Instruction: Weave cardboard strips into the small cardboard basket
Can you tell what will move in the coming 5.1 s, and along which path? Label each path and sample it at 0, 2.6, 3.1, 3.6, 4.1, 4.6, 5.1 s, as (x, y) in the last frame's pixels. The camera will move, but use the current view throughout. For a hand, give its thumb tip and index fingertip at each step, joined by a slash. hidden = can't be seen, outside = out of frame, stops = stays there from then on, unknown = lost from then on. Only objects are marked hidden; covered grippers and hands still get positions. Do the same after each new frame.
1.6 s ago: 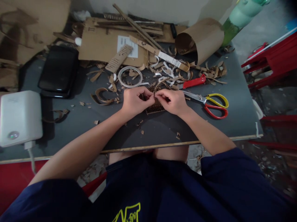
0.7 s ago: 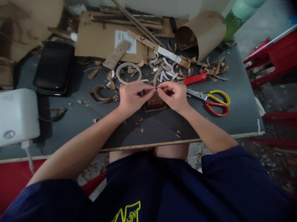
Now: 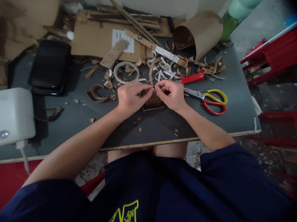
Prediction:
corrugated cardboard strip: (151, 73) (147, 79) (145, 79) (146, 79) (153, 65) (147, 71) (146, 73)
left hand: (152, 88)/(152, 88) (76, 48)/(55, 38) (102, 88)/(74, 43) (71, 49)/(73, 46) (80, 54)/(88, 52) (78, 56)/(88, 53) (80, 56)/(85, 54)
right hand: (155, 88)/(154, 90) (157, 90)/(155, 92) (157, 90)/(155, 92) (158, 90)/(156, 93) (164, 84)/(163, 87) (161, 87)/(159, 90) (160, 87)/(158, 91)

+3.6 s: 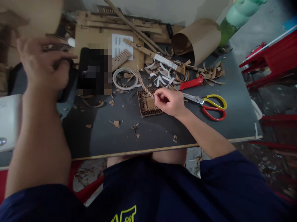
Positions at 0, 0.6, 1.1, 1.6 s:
corrugated cardboard strip: (144, 85) (151, 73) (146, 78) (145, 79)
left hand: (70, 57)/(74, 54) (79, 62)/(87, 59) (77, 64)/(88, 60) (79, 64)/(85, 61)
right hand: (156, 96)/(155, 99) (162, 91)/(161, 93) (159, 93)/(157, 96) (158, 94)/(156, 97)

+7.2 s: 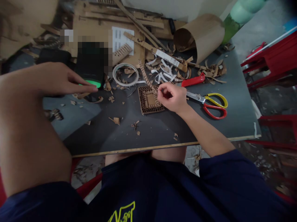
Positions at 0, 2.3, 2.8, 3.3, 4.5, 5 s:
black smartphone: (90, 65) (90, 65) (90, 65) (90, 65) (91, 63) (73, 64)

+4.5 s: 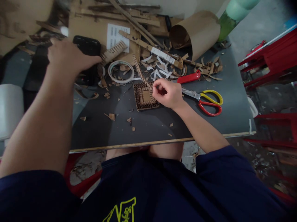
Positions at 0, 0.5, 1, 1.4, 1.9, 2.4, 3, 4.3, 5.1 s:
corrugated cardboard strip: (141, 74) (139, 74) (143, 70) (151, 65) (149, 70) (144, 71) (154, 63) (149, 66) (155, 71)
black smartphone: (86, 59) (63, 60) (38, 61) stops

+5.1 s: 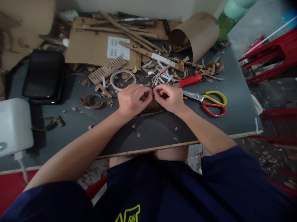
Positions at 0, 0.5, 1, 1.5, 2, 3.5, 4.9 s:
corrugated cardboard strip: (157, 76) (156, 74) (157, 73) (155, 70) (158, 74) (159, 68) (152, 73)

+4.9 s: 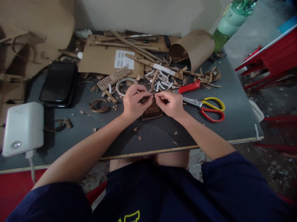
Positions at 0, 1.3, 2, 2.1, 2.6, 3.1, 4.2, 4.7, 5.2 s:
corrugated cardboard strip: (154, 81) (151, 79) (152, 81) (154, 81) (157, 81) (155, 75) (154, 77) (155, 79) (154, 88)
left hand: (151, 95)/(152, 95) (152, 97)/(151, 96) (157, 100)/(152, 91) (156, 99)/(153, 91) (153, 97)/(154, 93) (152, 94)/(151, 94) (152, 94)/(152, 94) (156, 98)/(153, 91) (154, 96)/(153, 92)
right hand: (156, 97)/(153, 97) (157, 97)/(154, 98) (156, 95)/(154, 95) (156, 94)/(153, 95) (156, 96)/(152, 96) (156, 94)/(151, 90) (155, 95)/(153, 91) (157, 94)/(152, 94) (156, 95)/(152, 95)

